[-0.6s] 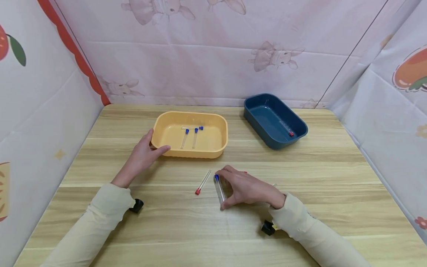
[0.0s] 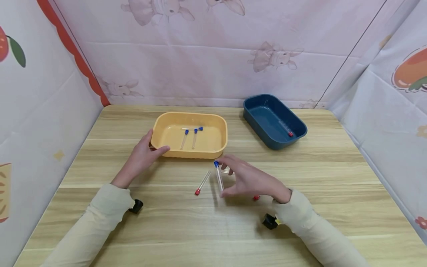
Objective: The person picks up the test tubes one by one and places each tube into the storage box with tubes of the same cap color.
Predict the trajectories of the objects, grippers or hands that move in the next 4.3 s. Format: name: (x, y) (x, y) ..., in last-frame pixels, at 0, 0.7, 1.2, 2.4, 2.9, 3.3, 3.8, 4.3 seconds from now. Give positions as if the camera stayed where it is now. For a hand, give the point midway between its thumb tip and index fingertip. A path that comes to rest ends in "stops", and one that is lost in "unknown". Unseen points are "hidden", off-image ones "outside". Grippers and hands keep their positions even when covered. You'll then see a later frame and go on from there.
blue-capped test tube: (219, 177) (219, 150) (215, 134) (204, 126) (202, 131) (202, 134) (200, 137) (200, 139)
right hand: (215, 177) (214, 152) (210, 135) (200, 128) (198, 132) (198, 135) (197, 138) (197, 139)

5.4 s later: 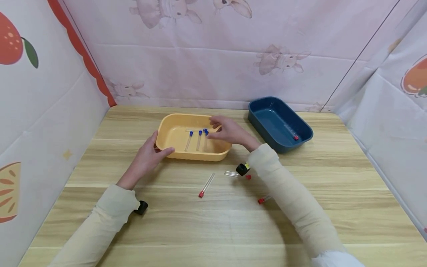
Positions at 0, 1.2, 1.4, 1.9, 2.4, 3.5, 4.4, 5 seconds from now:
dark blue storage box: (280, 125) (280, 125) (280, 125) (280, 125) (280, 125) (279, 124) (278, 129) (277, 133)
right hand: (205, 128) (264, 111) (275, 111) (293, 123) (301, 133) (291, 138) (302, 140) (307, 141)

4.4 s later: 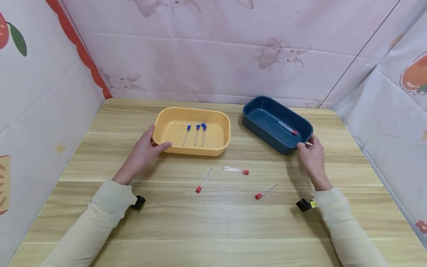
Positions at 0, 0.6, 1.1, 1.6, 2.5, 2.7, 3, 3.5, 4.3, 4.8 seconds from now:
dark blue storage box: (278, 125) (276, 130) (277, 133) (276, 136) stops

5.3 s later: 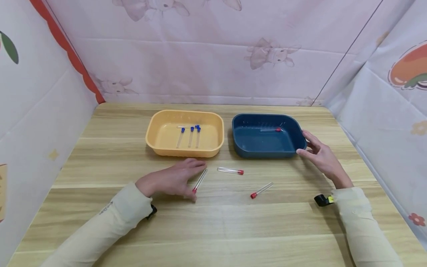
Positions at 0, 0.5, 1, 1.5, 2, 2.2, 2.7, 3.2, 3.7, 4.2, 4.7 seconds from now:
red-capped test tube: (199, 181) (199, 181) (200, 181) (200, 180) (200, 181) (203, 179) (224, 169) (242, 147) (252, 132) (260, 130) (263, 132)
left hand: (200, 181) (200, 182) (200, 181) (200, 181) (201, 182) (204, 180) (225, 170) (243, 149) (253, 133) (260, 132) (262, 134)

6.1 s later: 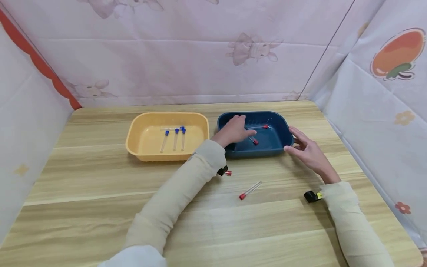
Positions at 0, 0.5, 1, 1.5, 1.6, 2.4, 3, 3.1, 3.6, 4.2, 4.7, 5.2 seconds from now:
red-capped test tube: (222, 172) (222, 172) (222, 172) (222, 172) (222, 172) (222, 172) (220, 178) (220, 178) (222, 182) stops
left hand: (248, 124) (244, 121) (228, 132) (220, 151) (219, 154) (214, 172) (214, 177) (215, 178) (220, 188) (222, 181) (222, 187) (221, 187)

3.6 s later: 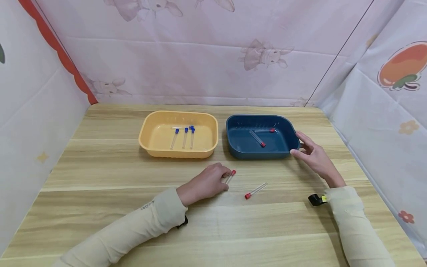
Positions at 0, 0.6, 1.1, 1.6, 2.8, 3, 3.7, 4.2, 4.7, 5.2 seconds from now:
red-capped test tube: (228, 179) (228, 180) (228, 182) (227, 182) (250, 163) (252, 150) (252, 132) (251, 132) (251, 134) (251, 138)
left hand: (227, 183) (229, 177) (228, 182) (228, 182) (251, 164) (253, 152) (253, 137) (252, 134) (254, 136) (253, 142)

